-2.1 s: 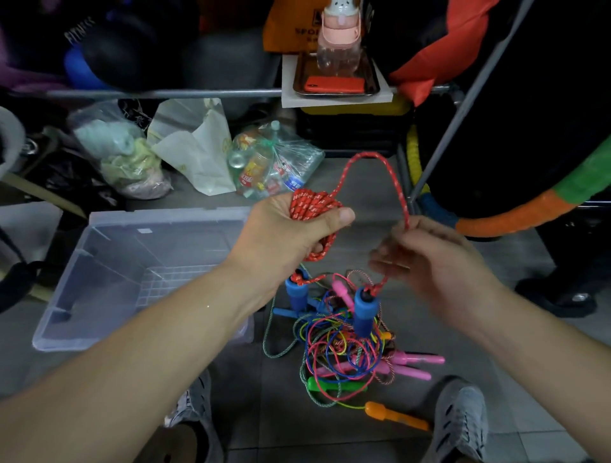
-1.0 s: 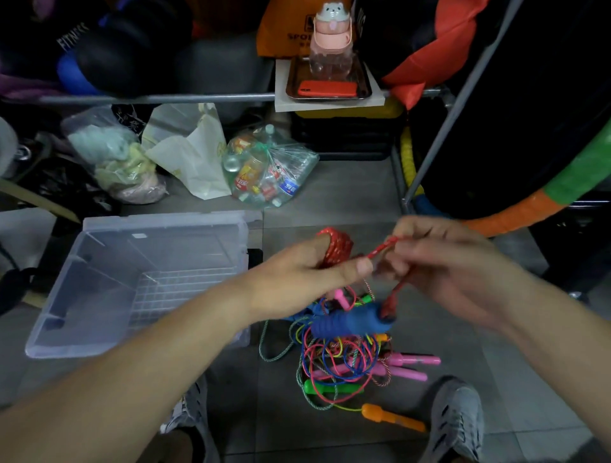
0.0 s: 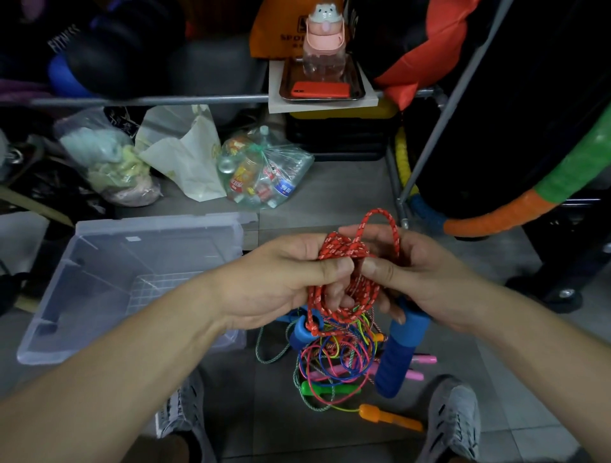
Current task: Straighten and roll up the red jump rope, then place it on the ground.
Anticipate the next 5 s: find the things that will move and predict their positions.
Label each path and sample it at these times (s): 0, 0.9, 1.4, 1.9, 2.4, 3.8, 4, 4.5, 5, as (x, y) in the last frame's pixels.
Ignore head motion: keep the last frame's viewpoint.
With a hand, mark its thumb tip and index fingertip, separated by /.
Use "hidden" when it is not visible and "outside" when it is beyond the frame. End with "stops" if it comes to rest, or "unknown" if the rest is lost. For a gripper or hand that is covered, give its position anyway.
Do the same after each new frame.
red jump rope with blue handles: (346, 277) (352, 265) (322, 240) (339, 261) (366, 287) (349, 258) (351, 263) (347, 260) (342, 262)
left hand: (352, 268)/(359, 272) (346, 251)/(351, 254) (311, 215)/(316, 230) (334, 239)/(332, 261) (363, 265)/(362, 277) (342, 227)/(350, 241) (342, 238)/(351, 250) (351, 231)/(353, 253) (345, 232)/(351, 248)
right hand: (359, 264)/(338, 242) (355, 248)/(356, 240) (367, 328)/(367, 303) (431, 182)/(422, 188) (420, 185)/(411, 205) (355, 280)/(363, 254) (354, 284)/(358, 230) (365, 279)/(349, 249) (360, 270)/(358, 252)

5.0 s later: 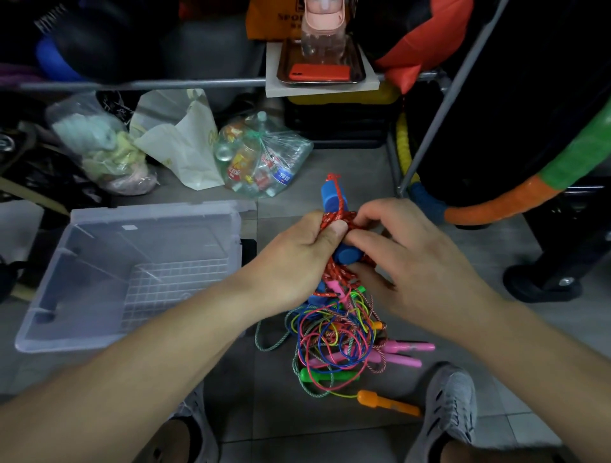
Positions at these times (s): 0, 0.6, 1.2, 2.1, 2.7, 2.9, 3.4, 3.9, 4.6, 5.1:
red jump rope with blue handles: (341, 248) (336, 255) (349, 235) (325, 228) (308, 204) (305, 202) (338, 245) (357, 257) (388, 233) (377, 249)
left hand: (344, 217)/(350, 234) (333, 222)/(341, 239) (334, 204)/(343, 225) (313, 200)/(319, 217) (291, 175)/(301, 188) (289, 170)/(300, 182) (340, 217)/(344, 224) (350, 258)/(340, 244) (294, 262)/(290, 256) (305, 196)/(311, 199)
right hand: (359, 257)/(357, 238) (359, 249)/(358, 250) (352, 249)/(359, 219) (369, 238)/(374, 208) (359, 295)/(367, 256) (374, 323)/(378, 306) (347, 226)/(337, 217) (358, 225)/(348, 233) (399, 203)/(385, 200) (376, 223)/(370, 221)

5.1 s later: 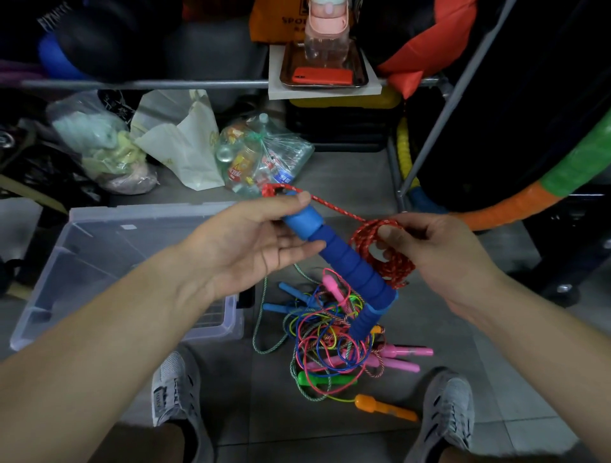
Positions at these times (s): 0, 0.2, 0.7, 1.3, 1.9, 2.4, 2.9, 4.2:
red jump rope with blue handles: (379, 254) (374, 254) (371, 255) (364, 265) (356, 254) (357, 273) (357, 267) (349, 275)
left hand: (309, 200)/(314, 202) (305, 201)/(298, 194) (300, 185)/(285, 178) (368, 244)/(355, 221) (358, 260)/(347, 226) (372, 272)/(358, 241) (352, 275)/(346, 251) (359, 254)/(339, 246)
right hand: (378, 228)/(372, 226) (370, 227)/(363, 225) (365, 226)/(361, 225) (363, 238)/(355, 238) (358, 261)/(352, 227) (360, 260)/(352, 228) (347, 273)/(344, 239) (356, 252)/(350, 236)

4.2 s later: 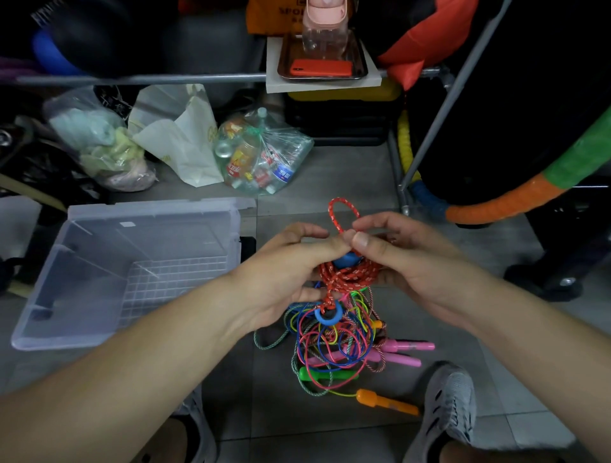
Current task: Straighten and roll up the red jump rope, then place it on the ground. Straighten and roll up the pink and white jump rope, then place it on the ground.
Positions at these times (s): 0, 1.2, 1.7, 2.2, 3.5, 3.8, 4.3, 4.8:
red jump rope with blue handles: (347, 271) (391, 253) (377, 257) (432, 240) (431, 261) stops
pink and white jump rope: (365, 344) (365, 344) (365, 344) (365, 344) (365, 344) (365, 344) (357, 310) (356, 264)
left hand: (358, 249)/(338, 241) (350, 307)/(334, 255) (373, 282)/(367, 256) (448, 246)/(447, 245) (419, 286)/(405, 277) (403, 268)/(392, 262) (330, 273)/(327, 267) (344, 268)/(344, 256)
right hand: (354, 247)/(348, 230) (382, 241)/(375, 206) (373, 243)/(360, 215) (459, 261)/(436, 264) (449, 260)/(452, 265) (444, 270)/(442, 264) (360, 284)/(364, 282) (353, 256)/(349, 256)

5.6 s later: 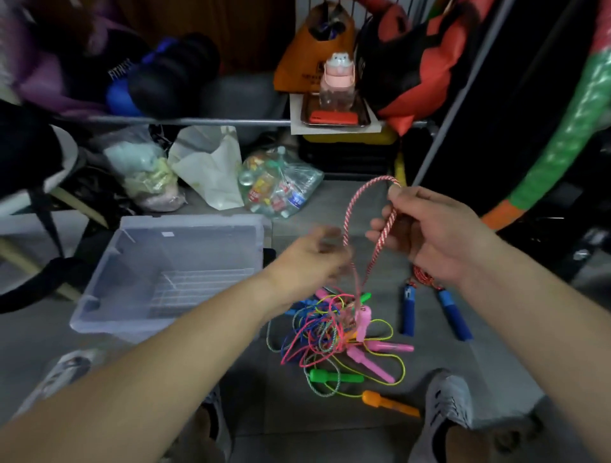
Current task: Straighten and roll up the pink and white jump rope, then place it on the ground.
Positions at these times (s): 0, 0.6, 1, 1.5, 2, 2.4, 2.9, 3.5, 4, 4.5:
pink and white jump rope: (372, 234) (380, 243) (358, 219) (383, 250) (380, 233) (364, 246) (338, 271) (320, 224) (331, 233) (361, 246)
left hand: (350, 251)/(349, 237) (334, 238)/(336, 249) (302, 201)/(309, 208) (376, 268)/(375, 280) (327, 198)/(341, 204) (364, 266)/(372, 269) (368, 239)/(372, 256) (330, 197)/(354, 190) (333, 226)/(343, 205) (364, 236)/(380, 242)
right hand: (386, 188)/(391, 199) (402, 214)/(392, 211) (401, 248)/(414, 259) (407, 181)/(403, 188) (373, 255)/(368, 259) (400, 195)/(395, 201) (358, 270)/(349, 255) (370, 236)/(381, 255) (369, 274)/(364, 279) (389, 203)/(388, 206)

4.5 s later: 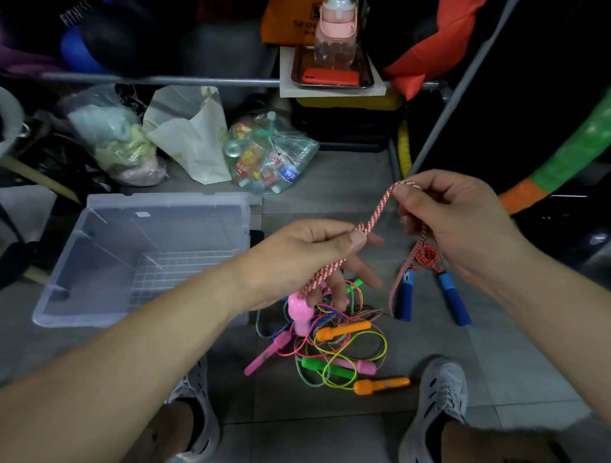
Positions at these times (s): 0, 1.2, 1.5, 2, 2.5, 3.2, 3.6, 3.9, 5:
pink and white jump rope: (358, 239) (353, 244) (346, 229) (289, 194) (358, 264) (318, 196) (355, 251) (353, 244) (367, 249)
left hand: (362, 236)/(382, 241) (361, 232)/(380, 250) (350, 209)/(392, 206) (289, 169)/(300, 158) (372, 254)/(401, 252) (353, 227)/(344, 191) (380, 288)/(376, 267) (367, 236)/(399, 229) (373, 278)/(382, 277)
right hand: (395, 190)/(394, 194) (409, 216)/(402, 210) (377, 229)/(380, 245) (349, 314)/(355, 320) (408, 203)/(402, 194) (353, 287)/(370, 290) (397, 242)/(405, 246) (380, 217)/(374, 225) (404, 225)/(390, 214)

